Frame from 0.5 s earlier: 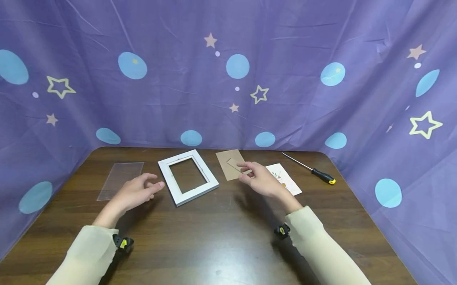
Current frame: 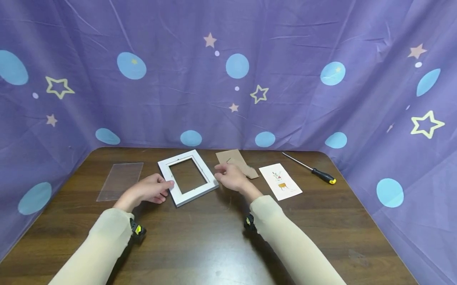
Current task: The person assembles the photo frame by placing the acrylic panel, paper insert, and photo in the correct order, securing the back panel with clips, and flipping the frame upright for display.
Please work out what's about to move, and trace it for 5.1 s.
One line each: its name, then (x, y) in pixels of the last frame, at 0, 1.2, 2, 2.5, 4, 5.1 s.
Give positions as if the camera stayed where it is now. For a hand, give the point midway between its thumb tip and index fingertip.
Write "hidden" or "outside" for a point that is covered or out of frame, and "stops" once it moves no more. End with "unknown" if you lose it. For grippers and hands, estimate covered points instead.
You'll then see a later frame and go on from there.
white photo frame: (188, 177) (201, 180) (210, 186) (215, 189) (218, 192) (218, 191)
left hand: (164, 186) (176, 187) (185, 191) (191, 192) (193, 193) (122, 170)
right hand: (210, 171) (215, 180) (223, 188) (228, 193) (233, 193) (232, 192)

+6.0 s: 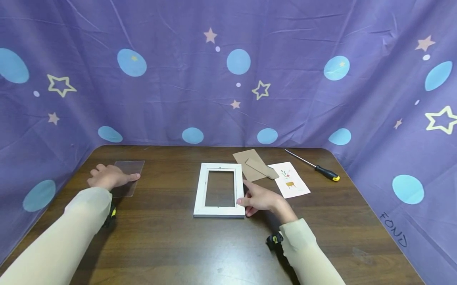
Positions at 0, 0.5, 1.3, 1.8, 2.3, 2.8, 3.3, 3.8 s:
clear acrylic panel: (122, 178) (122, 178) (126, 178) (127, 176) (128, 174) (133, 171) (146, 163) (168, 163)

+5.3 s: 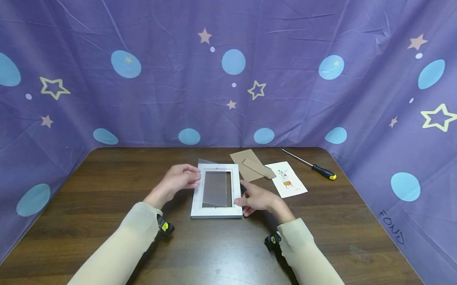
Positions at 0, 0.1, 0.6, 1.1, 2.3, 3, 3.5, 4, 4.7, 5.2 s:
left hand: (195, 174) (196, 175) (199, 177) (201, 178) (200, 179) (202, 183) (201, 183) (201, 181) (200, 179) (193, 182)

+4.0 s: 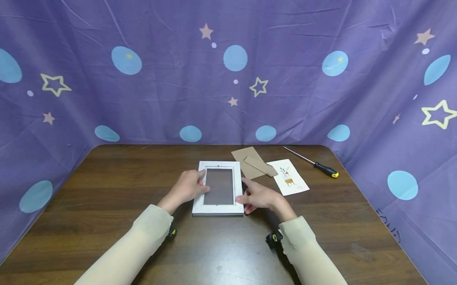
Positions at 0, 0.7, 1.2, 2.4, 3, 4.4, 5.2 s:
left hand: (202, 178) (201, 176) (195, 180) (194, 186) stops
right hand: (231, 189) (232, 188) (232, 188) (235, 186) (273, 172) (280, 179) (290, 173)

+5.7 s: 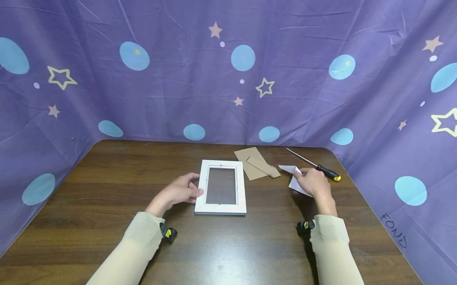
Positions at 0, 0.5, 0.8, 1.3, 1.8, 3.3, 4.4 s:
white illustrated photo card: (297, 178) (297, 179) (296, 180) (295, 175) (300, 177) (235, 174) (225, 185)
right hand: (291, 171) (290, 176) (287, 177) (288, 177) (298, 167) (242, 171) (233, 179)

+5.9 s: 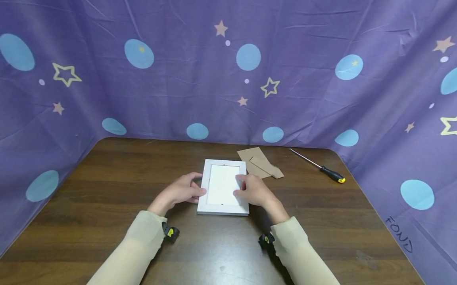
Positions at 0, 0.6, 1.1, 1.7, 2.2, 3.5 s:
brown back panel with stand: (257, 163) (257, 163) (257, 163) (257, 163) (256, 164) (266, 166)
right hand: (233, 191) (230, 188) (230, 182) (259, 155) (255, 161) (267, 163)

